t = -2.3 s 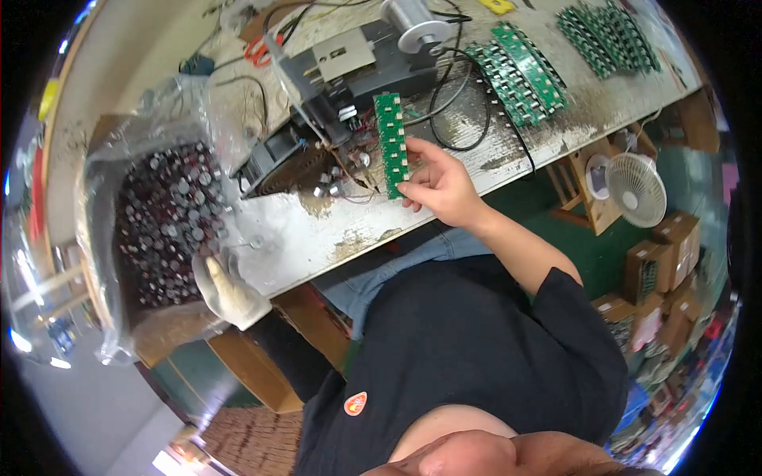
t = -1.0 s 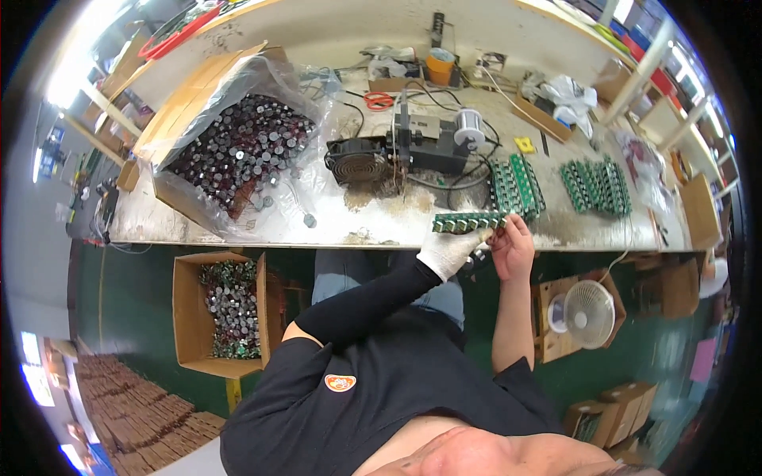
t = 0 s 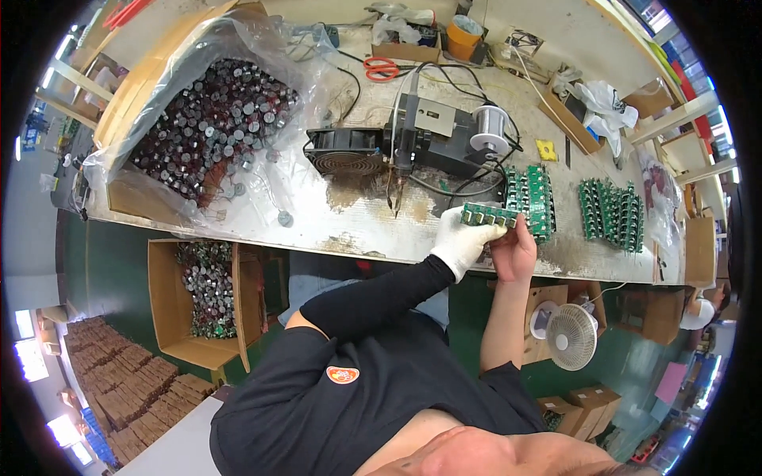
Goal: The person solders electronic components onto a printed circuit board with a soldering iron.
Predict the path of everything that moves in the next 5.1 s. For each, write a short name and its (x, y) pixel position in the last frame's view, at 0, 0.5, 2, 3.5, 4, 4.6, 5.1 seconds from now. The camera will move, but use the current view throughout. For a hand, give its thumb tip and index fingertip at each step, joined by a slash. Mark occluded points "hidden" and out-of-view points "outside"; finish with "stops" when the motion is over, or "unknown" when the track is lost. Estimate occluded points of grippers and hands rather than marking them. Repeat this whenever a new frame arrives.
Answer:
green circuit board strip: (491, 215) (487, 209) (468, 210) hidden hidden hidden hidden
round silver component with wires: (285, 219) (285, 219) (285, 219) (285, 219) (285, 219) (272, 208) hidden
left hand: (501, 229)/(500, 216) (493, 219)/(494, 205) (464, 224)/(475, 209) (230, 252)/(230, 247) (280, 190)/(274, 186) (259, 195)/(260, 187) (301, 204)/(306, 201)
right hand: (519, 217)/(511, 210) (511, 212)/(510, 202) (451, 246)/(496, 205) (440, 474)/(438, 467) (439, 452)/(440, 432) (460, 279)/(459, 279) (534, 208)/(549, 206)

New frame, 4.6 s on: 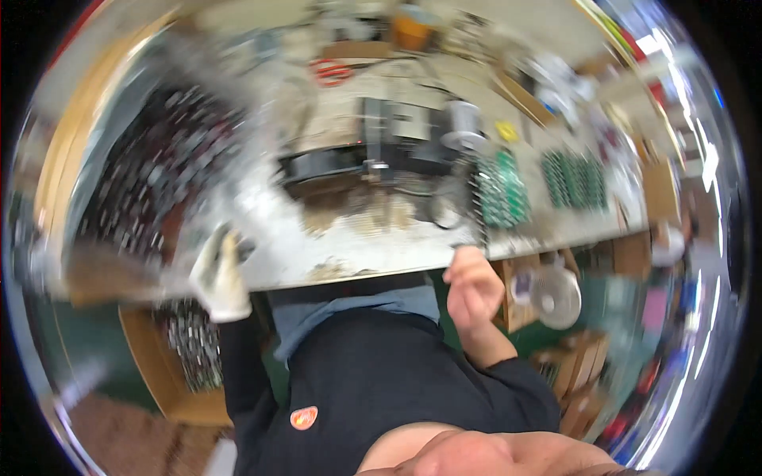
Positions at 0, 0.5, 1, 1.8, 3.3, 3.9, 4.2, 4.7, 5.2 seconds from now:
green circuit board strip: (512, 184) (512, 183) (538, 174) (394, 269) (390, 271) (393, 271) (387, 272) (405, 245) (403, 245)
round silver component with wires: (246, 248) hidden hidden hidden hidden hidden (332, 238) (344, 229) (341, 229)
left hand: (230, 236)/(227, 226) (278, 236)/(280, 230) (330, 237)/(334, 236) (364, 246)/(363, 248) (369, 246)/(368, 248) (373, 250)/(371, 249) (369, 250)/(367, 250) (243, 218)/(229, 208) (223, 221)/(213, 222)
right hand: (466, 286)/(465, 286) (509, 194)/(522, 190) (529, 183)/(538, 180) (396, 265)/(399, 253) (392, 269)/(395, 255) (394, 269)/(397, 254) (388, 270)/(393, 256) (403, 254)/(411, 224) (400, 255)/(406, 225)

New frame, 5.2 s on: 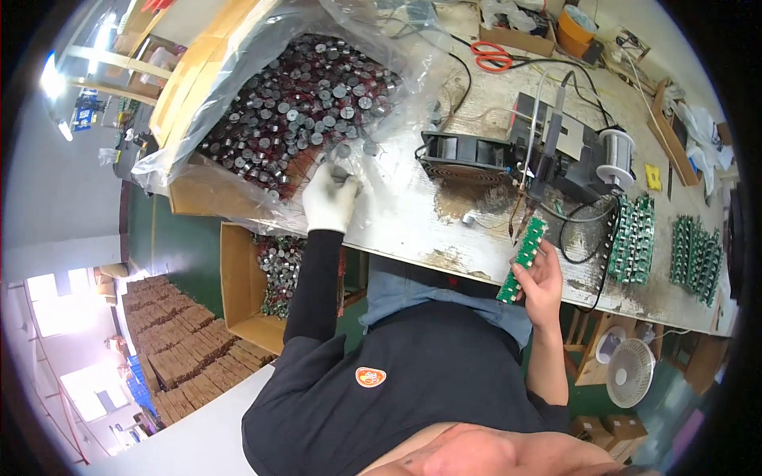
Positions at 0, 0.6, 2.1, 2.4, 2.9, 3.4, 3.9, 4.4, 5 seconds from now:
green circuit board strip: (524, 258) (524, 258) (508, 267) stops
left hand: (352, 176)/(342, 174) (365, 190)/(360, 190) (492, 247)/(492, 249) (492, 245)/(493, 247) (491, 248)/(492, 251) (496, 247)/(496, 247) stops
right hand: (517, 267)/(533, 238) (517, 267)/(532, 239) (501, 283)/(520, 248) unknown

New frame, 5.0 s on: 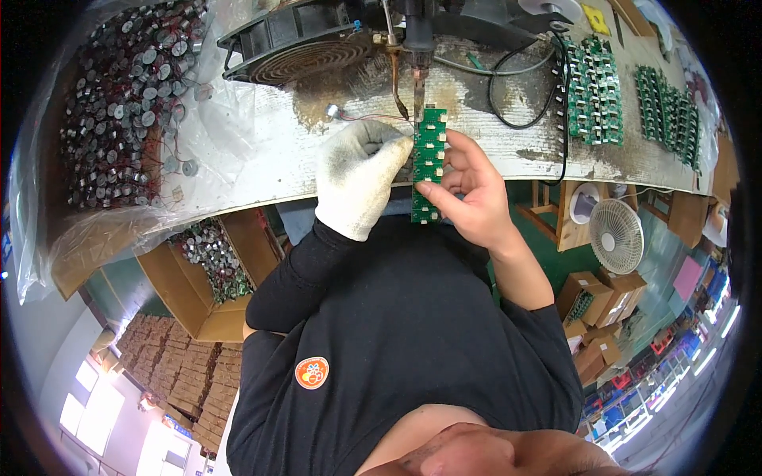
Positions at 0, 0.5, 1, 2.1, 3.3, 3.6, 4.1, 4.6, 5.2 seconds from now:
green circuit board strip: (429, 164) (425, 160) (443, 132) (438, 130) (427, 139) (429, 140) (428, 144) stops
round silver component with wires: (335, 112) (323, 115) (351, 90) (346, 91) stops
round silver component with wires: hidden (337, 126) (352, 119) (346, 122) (340, 121) stops
left hand: (403, 140)/(402, 142) (363, 153)/(347, 136) (181, 158)/(170, 163) (299, 152)/(294, 141) (394, 147)/(389, 148) (397, 148)/(392, 149) (395, 153)/(388, 149) (398, 153)/(391, 148) (394, 147)/(388, 144)
right hand: (425, 188)/(437, 135) (422, 184)/(436, 132) (436, 153)/(454, 103) (429, 162)/(453, 101) (421, 180)/(444, 110) (422, 182)/(446, 111) (424, 184)/(444, 115) (423, 184)/(443, 116) (422, 190)/(444, 119)

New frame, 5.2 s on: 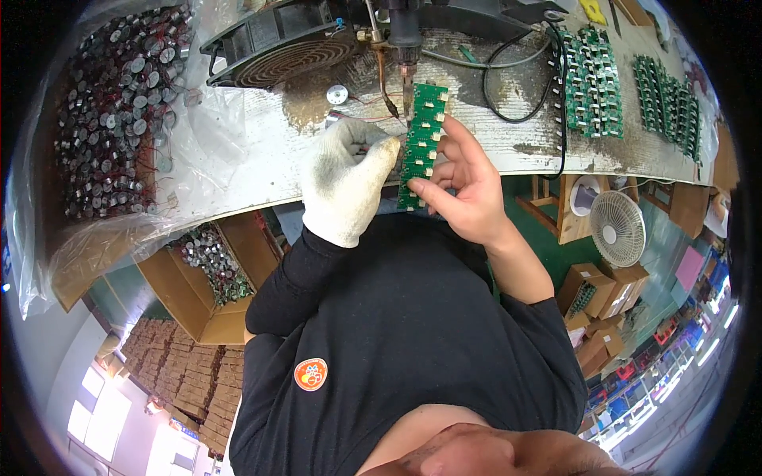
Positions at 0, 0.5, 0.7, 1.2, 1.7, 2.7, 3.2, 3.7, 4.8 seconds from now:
green circuit board strip: (423, 145) (422, 143) (424, 147) (436, 127) (442, 108) (439, 110) (426, 111) (426, 114) (425, 120)
round silver component with wires: (337, 94) (338, 94) (339, 93) (345, 84) (351, 79) (346, 81) (341, 80) stops
round silver component with wires: (333, 117) (333, 116) (335, 117) (337, 106) (341, 98) (334, 99) (323, 113) stops
round silver component with wires: hidden hidden hidden hidden hidden hidden (299, 143) (325, 134) hidden
left hand: (388, 145)/(383, 142) (387, 143)/(383, 141) (390, 143)/(386, 144) (344, 157)/(316, 121) (170, 147)/(156, 148) (233, 155)/(231, 146) (360, 156)/(363, 150) (389, 146)/(393, 147) (396, 139)/(401, 145)
right hand: (419, 188)/(439, 115) (416, 187)/(436, 116) (419, 187)/(439, 116) (428, 162)/(454, 101) (426, 144)/(455, 84) (421, 154)/(457, 86) (420, 160)/(439, 97) (421, 164)/(439, 100) (423, 174)/(436, 107)

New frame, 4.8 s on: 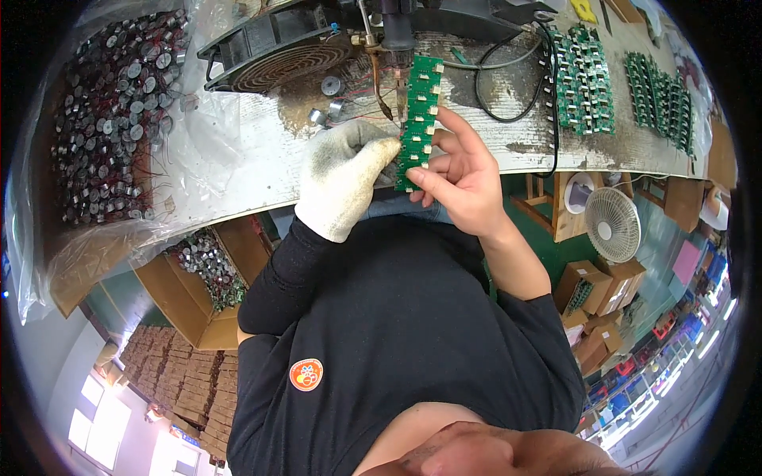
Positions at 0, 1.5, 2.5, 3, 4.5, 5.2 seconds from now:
round silver component with wires: (331, 86) (336, 85) (339, 85) (340, 83) stops
round silver component with wires: (317, 117) (317, 116) (318, 116) (320, 117) (332, 113) (326, 116)
left hand: (390, 142)/(395, 147) (390, 142)/(395, 147) (390, 141)/(394, 146) (389, 138)/(396, 143) (165, 145)/(160, 149) (175, 155)/(172, 141)
right hand: (417, 175)/(429, 109) (416, 178)/(430, 111) (416, 184)/(430, 117) (418, 182)/(433, 116) (424, 156)/(439, 100) (420, 158)/(436, 100)

